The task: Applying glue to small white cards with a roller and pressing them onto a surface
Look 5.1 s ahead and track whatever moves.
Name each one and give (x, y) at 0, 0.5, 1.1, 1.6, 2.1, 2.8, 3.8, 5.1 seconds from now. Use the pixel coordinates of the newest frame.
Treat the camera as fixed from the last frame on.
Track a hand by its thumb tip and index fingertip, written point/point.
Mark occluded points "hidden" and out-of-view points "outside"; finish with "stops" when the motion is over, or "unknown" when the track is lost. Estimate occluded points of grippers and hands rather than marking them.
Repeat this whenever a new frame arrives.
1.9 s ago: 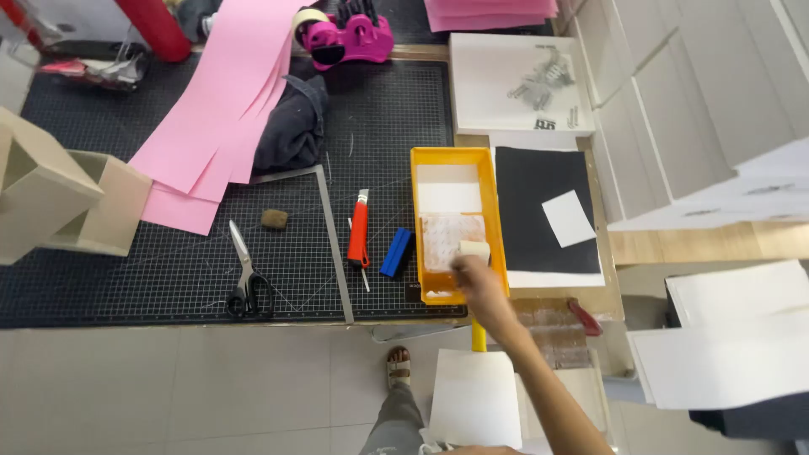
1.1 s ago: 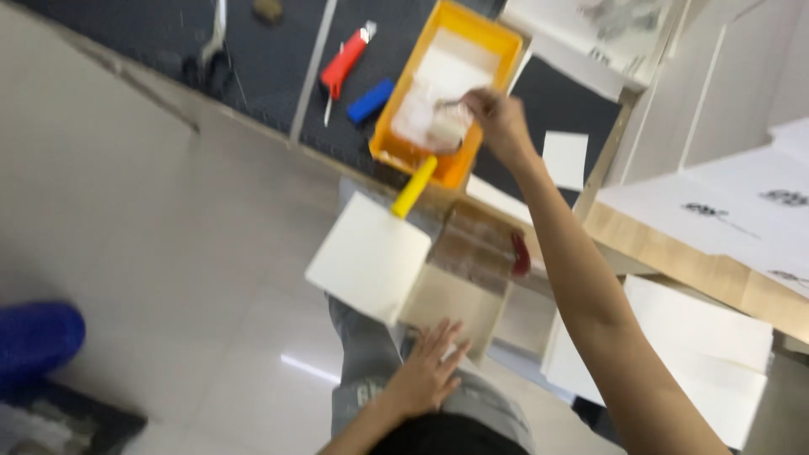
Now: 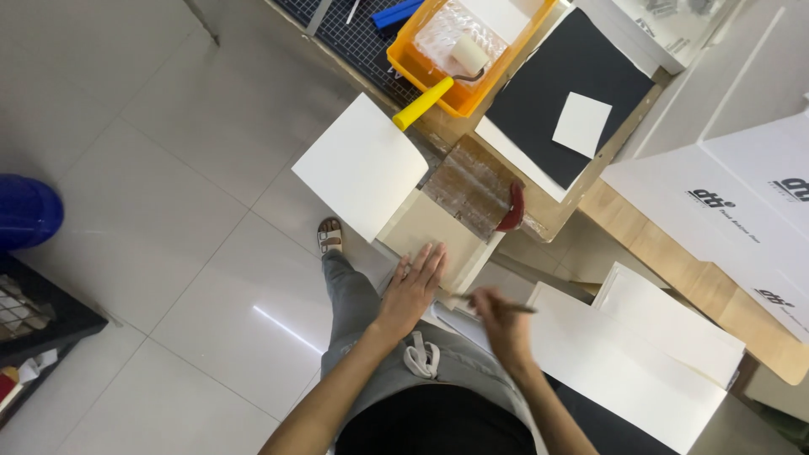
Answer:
small wooden glue brush: (490, 303) (511, 268) (539, 179) hidden hidden (416, 65) stops
blue squeegee with black felt edge: (397, 13) (397, 13) (397, 13) (397, 13) (436, 109) (495, 256) (464, 313) (427, 297)
white paper sheet wrapped on a cardboard box: (360, 167) (360, 167) (360, 167) (360, 167) (360, 167) (360, 167) (360, 167) (374, 192)
left hand: (430, 284)/(449, 255) (426, 282)/(450, 256) (431, 283)/(454, 255) (420, 272)/(447, 252) (412, 270)/(428, 265) (428, 285)/(459, 251) (435, 284)/(457, 249) (485, 241)/(489, 236)
right hand: (482, 292)/(477, 292) (494, 268)/(491, 267) (521, 159)/(523, 155) (413, 26)/(417, 23) outside (486, 260)/(495, 244) (480, 287)/(475, 277) (454, 286)/(450, 296)

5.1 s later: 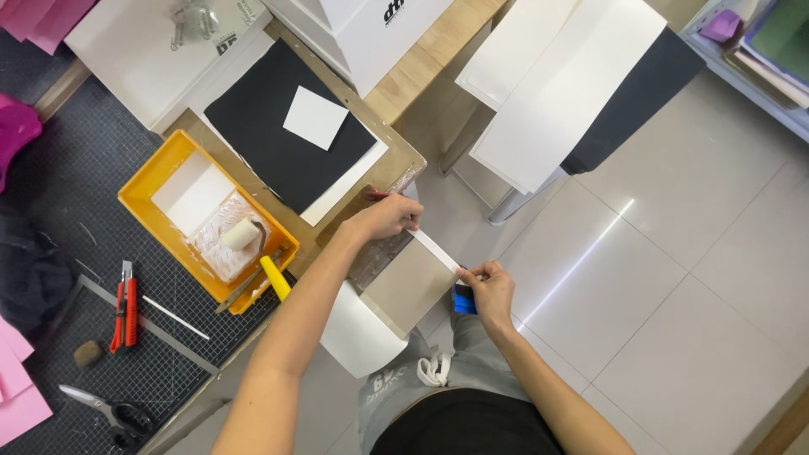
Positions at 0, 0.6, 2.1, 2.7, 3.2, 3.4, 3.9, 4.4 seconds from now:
blue squeegee with black felt edge: (464, 300) (477, 253) (441, 261) (411, 247) (378, 269) (422, 248) (449, 283) (402, 232)
left hand: (417, 232)/(412, 229) (478, 287)/(473, 294) (467, 273)/(467, 274) stops
right hand: (457, 273)/(466, 275) (477, 258)/(470, 238) (455, 264)/(436, 265) (423, 247)/(401, 250) (389, 267)/(363, 260) (438, 249)/(414, 248) (453, 272)/(437, 279) (409, 239)/(385, 231)

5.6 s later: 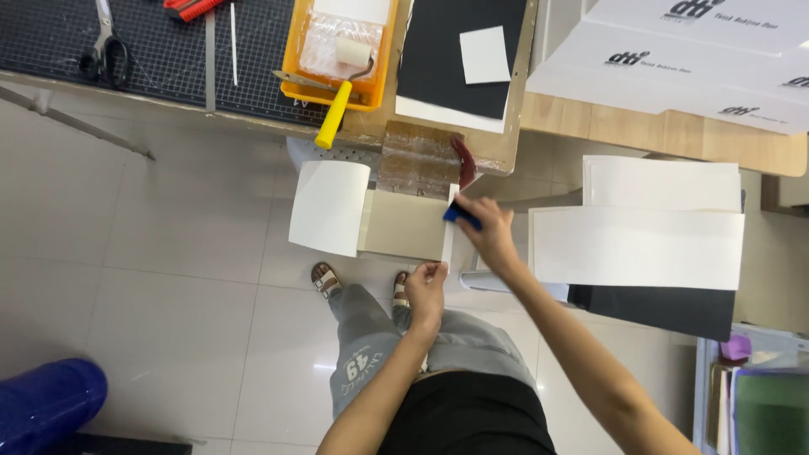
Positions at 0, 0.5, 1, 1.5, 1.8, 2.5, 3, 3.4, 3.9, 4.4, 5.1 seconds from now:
yellow-handled glue roller: (345, 90) (345, 90) (345, 90) (345, 90) (345, 90) (345, 90) (345, 90) (345, 90) (345, 90) (345, 90) (352, 19)
blue squeegee with black felt edge: (460, 214) (446, 240) (430, 189) (454, 270) (452, 268) (454, 243) (447, 184) (456, 188) (431, 250) (410, 137) (420, 134)
left hand: (445, 264)/(444, 268) (444, 262)/(443, 268) (445, 267)/(444, 269) (445, 262)/(444, 266) (443, 263)/(443, 266) (442, 265)/(442, 265) (443, 267)/(441, 266) (443, 265)/(441, 266) (444, 266)/(442, 266) (406, 266)/(407, 279) (275, 146)/(281, 146)
right hand: (460, 223)/(456, 200) (455, 242)/(445, 227) (429, 196)/(421, 174) (464, 275)/(454, 271) (463, 277)/(454, 277) (458, 249)/(455, 236) (443, 195)/(447, 179) (450, 199)/(452, 188) (440, 241)/(432, 227) (412, 149)/(414, 119) (347, 48)/(351, 45)

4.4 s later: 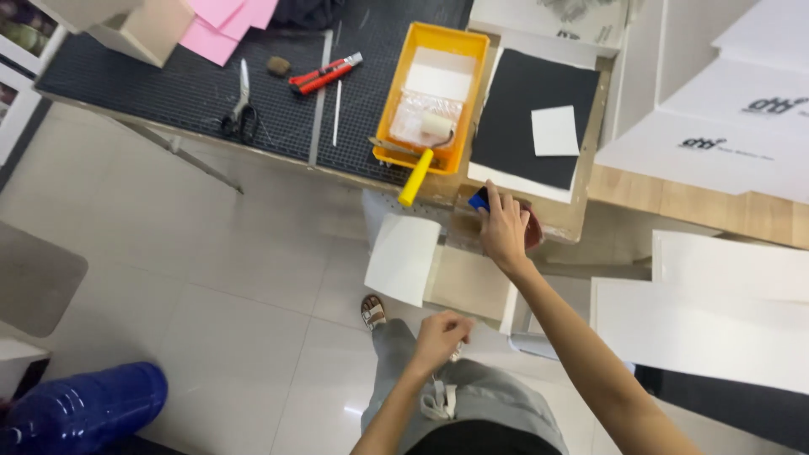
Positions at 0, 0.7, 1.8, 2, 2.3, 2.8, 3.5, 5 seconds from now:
yellow-handled glue roller: (426, 158) (443, 101) (437, 290) (449, 253) (449, 257) (464, 302) (512, 302) (545, 278)
white paper sheet wrapped on a cardboard box: (403, 258) (403, 258) (397, 251) (395, 241) (391, 235) (400, 246) (404, 256) (411, 257)
left hand: (469, 320)/(469, 333) (368, 203)/(373, 203) (424, 318)/(409, 321) (439, 291)/(429, 300) (440, 281)/(433, 284) (439, 309)/(429, 308) (413, 279)/(423, 270) (413, 287)/(423, 275)
right hand: (483, 211)/(488, 185) (434, 122)/(437, 120) (436, 314)/(443, 300) (436, 290)/(446, 272) (436, 295)/(447, 278) (458, 329)/(465, 309) (539, 323)/(519, 306) (567, 291)/(548, 279)

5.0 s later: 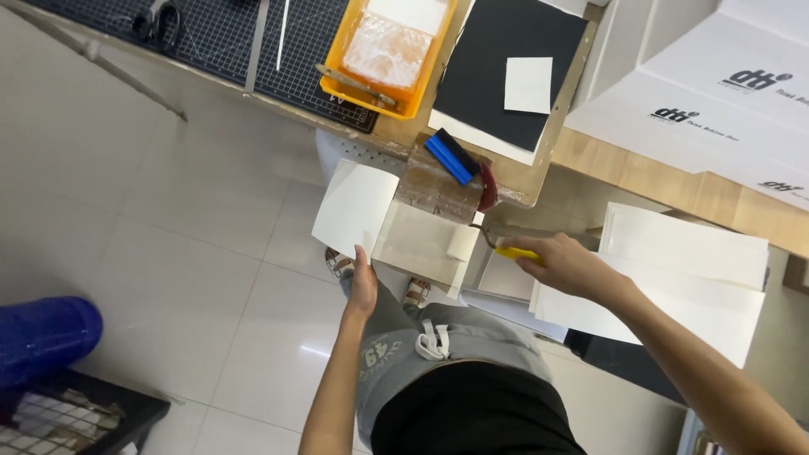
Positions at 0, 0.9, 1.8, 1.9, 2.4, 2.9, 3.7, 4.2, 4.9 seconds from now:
yellow-handled glue roller: (490, 245) (484, 236) (464, 266) (470, 249) (457, 296) (461, 277) (436, 272) (422, 250) (401, 240)
white paper sheet wrapped on a cardboard box: (355, 210) (359, 210) (350, 205) (351, 202) (351, 202) (351, 200) (346, 200) (346, 200) (335, 192)
left hand: (354, 243)/(369, 231) (371, 245)/(382, 232) (377, 284)/(358, 276) (376, 284)/(356, 276) (377, 285)/(345, 288) (373, 280)/(344, 283) (366, 279)/(339, 281) (362, 275)/(354, 273) (360, 268)/(364, 256)
right hand: (511, 260)/(494, 246) (507, 250)/(490, 234) (450, 289)/(458, 272) (451, 279)/(459, 262) (444, 314)/(450, 295) (439, 308)/(448, 289) (418, 293)/(422, 275) (398, 270)/(408, 252) (374, 262)/(383, 245)

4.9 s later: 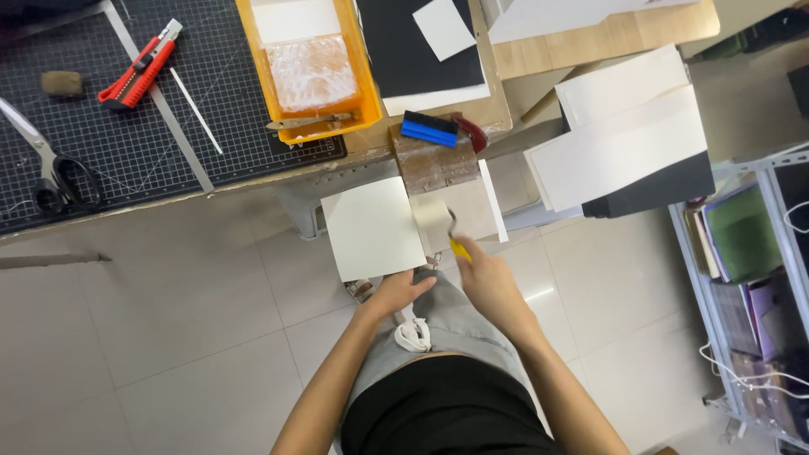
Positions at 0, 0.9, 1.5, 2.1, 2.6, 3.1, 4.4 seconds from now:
yellow-handled glue roller: (450, 230) (530, 221) (345, 79) (338, 100) stops
white paper sheet wrapped on a cardboard box: (373, 229) (374, 234) (389, 226) (469, 198) (459, 200) (461, 198) (451, 206)
left hand: (447, 275)/(429, 264) (421, 277)/(413, 281) (426, 205)/(417, 179) (421, 198)/(405, 175) (424, 203)/(418, 174) (440, 201)/(420, 167) (507, 190)/(500, 168)
right hand: (459, 262)/(451, 244) (564, 225)/(547, 217) (335, 109)/(342, 83) (505, 197)/(512, 196) (492, 202)/(497, 201) (496, 198)/(506, 195) (426, 138)/(429, 104)

